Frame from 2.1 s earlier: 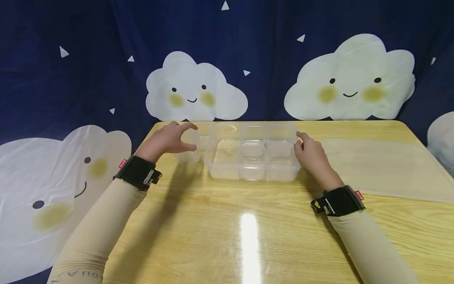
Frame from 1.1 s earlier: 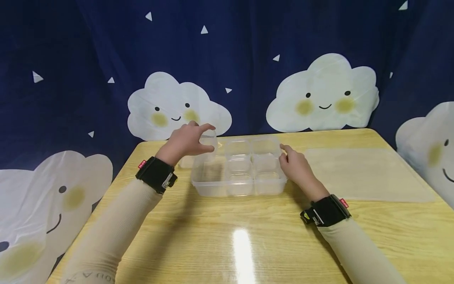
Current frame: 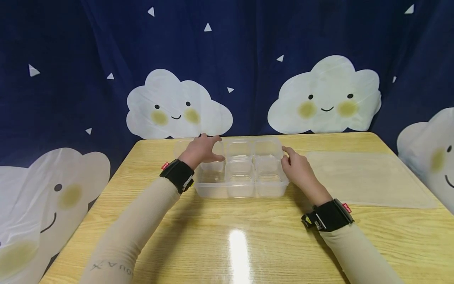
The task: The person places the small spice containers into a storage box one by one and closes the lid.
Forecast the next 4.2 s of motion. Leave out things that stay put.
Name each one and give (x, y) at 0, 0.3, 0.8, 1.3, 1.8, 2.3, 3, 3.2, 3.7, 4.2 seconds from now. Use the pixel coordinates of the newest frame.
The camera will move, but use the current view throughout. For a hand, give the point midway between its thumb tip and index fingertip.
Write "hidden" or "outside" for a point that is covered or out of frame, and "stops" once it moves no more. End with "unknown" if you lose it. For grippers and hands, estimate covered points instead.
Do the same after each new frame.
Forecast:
small clear spice container: (181, 149) (181, 149) (181, 149) (181, 149) (181, 149) (181, 149) (178, 165) (178, 167) (174, 170) (175, 173)
left hand: (224, 150) (224, 149) (223, 151) (219, 152) (219, 151) (197, 144) (189, 165) (187, 166) (184, 169) (182, 164)

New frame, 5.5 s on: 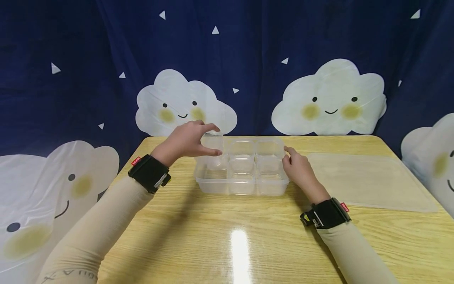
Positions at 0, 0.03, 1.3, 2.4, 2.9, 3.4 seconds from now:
small clear spice container: (211, 151) (212, 151) (215, 174) (214, 176) (214, 171) (214, 171)
left hand: (221, 143) (222, 144) (223, 167) (221, 168) (217, 181) (216, 176)

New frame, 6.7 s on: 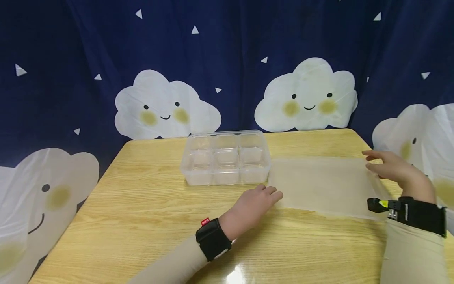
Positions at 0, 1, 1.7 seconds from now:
translucent plastic box lid: (326, 185) (333, 165) hidden
right hand: (367, 159) (381, 136) unknown

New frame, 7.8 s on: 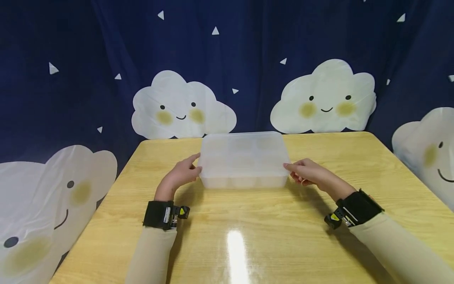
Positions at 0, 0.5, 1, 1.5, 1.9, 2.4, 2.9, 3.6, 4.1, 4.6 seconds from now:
left hand: (203, 160) (203, 162) (203, 162) (203, 161) (203, 160) (208, 139) (210, 140) (208, 139) (205, 165) unknown
right hand: (289, 170) (282, 137) (280, 138) (278, 137) (277, 137) (277, 137) (277, 138) (279, 140) (286, 160) unknown

